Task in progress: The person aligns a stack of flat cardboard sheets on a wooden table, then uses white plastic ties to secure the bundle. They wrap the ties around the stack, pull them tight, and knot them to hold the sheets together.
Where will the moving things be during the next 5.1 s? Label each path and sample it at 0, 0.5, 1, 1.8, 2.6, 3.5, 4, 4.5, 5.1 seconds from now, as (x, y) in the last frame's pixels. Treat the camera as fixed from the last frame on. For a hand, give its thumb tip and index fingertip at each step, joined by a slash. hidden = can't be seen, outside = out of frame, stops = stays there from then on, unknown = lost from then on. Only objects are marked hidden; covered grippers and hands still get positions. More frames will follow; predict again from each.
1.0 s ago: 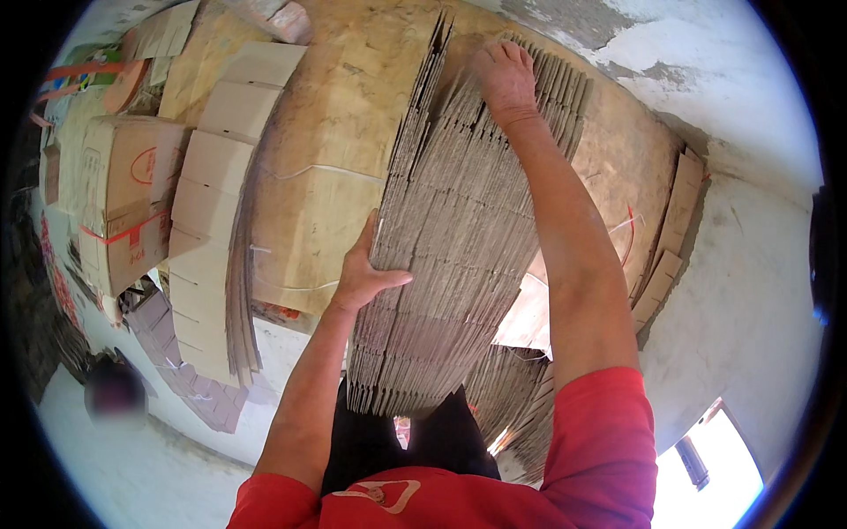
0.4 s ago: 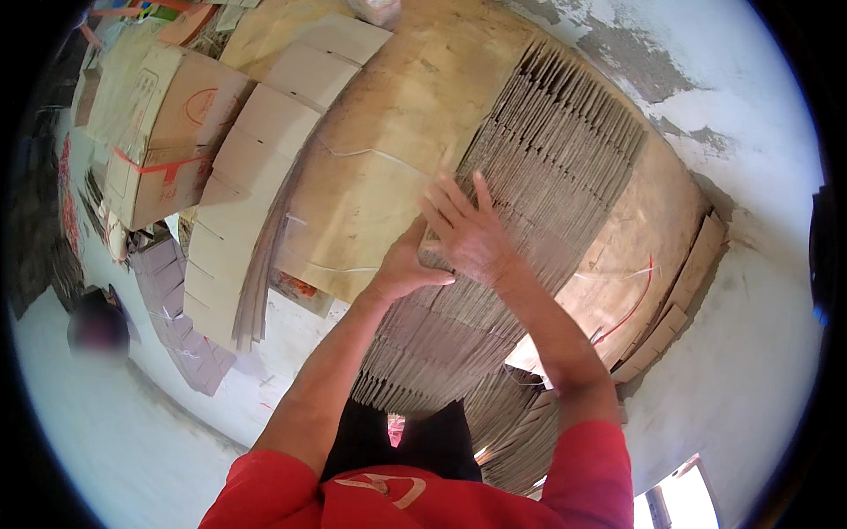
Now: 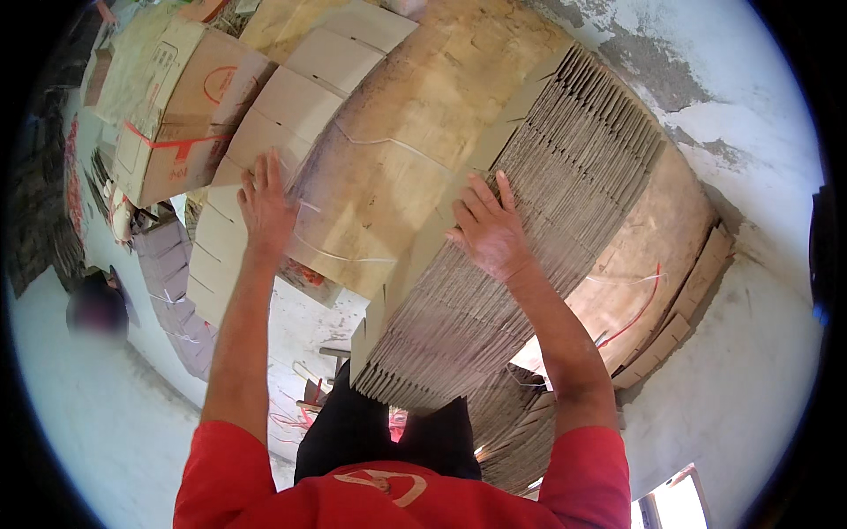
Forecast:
thick stack of flat cardboard sheets: (510, 238) (511, 242) (513, 243) (520, 237) (528, 241) (526, 238) (527, 237) (511, 234) (516, 226)
thin bunch of flat cardboard sheets: (265, 159) (262, 150) (274, 147) (402, 179) (446, 196) (446, 199) (449, 203) (437, 206) (437, 206)
white plastic tie: (392, 142) (392, 142) (392, 142) (392, 142) (392, 142) (392, 142) (392, 142) (392, 142) (424, 121)
left hand: (292, 199)/(270, 149) (255, 188)/(272, 151) (275, 196)/(268, 159) (384, 243)/(391, 202) (433, 221)/(443, 200) (430, 208)/(453, 166) (437, 211)/(452, 181) (410, 176)/(407, 181) (441, 141)/(439, 146)
right hand: (451, 237)/(462, 212) (456, 237)/(466, 213) (454, 235)/(464, 212) (449, 232)/(459, 210) (447, 238)/(461, 193) (448, 232)/(461, 192) (443, 236)/(458, 188) (436, 234)/(449, 198) (443, 233)/(455, 201)

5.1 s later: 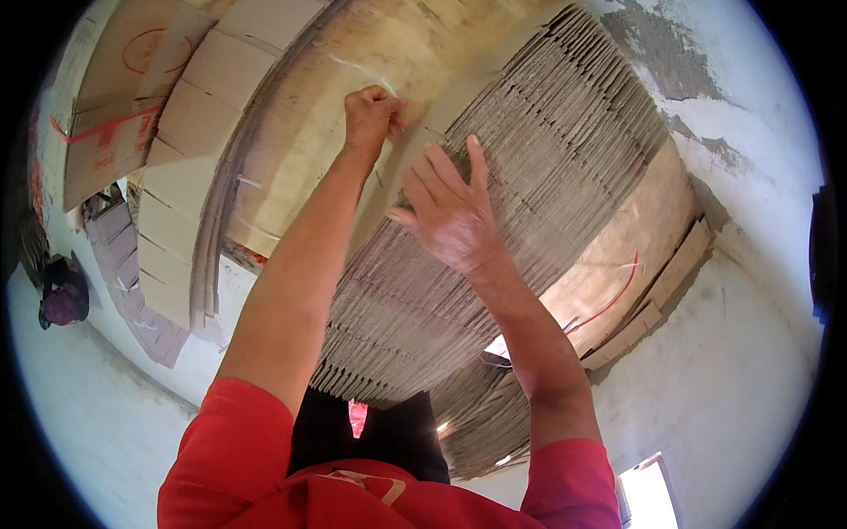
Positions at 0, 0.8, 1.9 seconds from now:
white plastic tie: (377, 79) (418, 48) (555, 230)
left hand: (400, 104)/(397, 109) (416, 76)/(426, 68) (567, 278)/(572, 281)

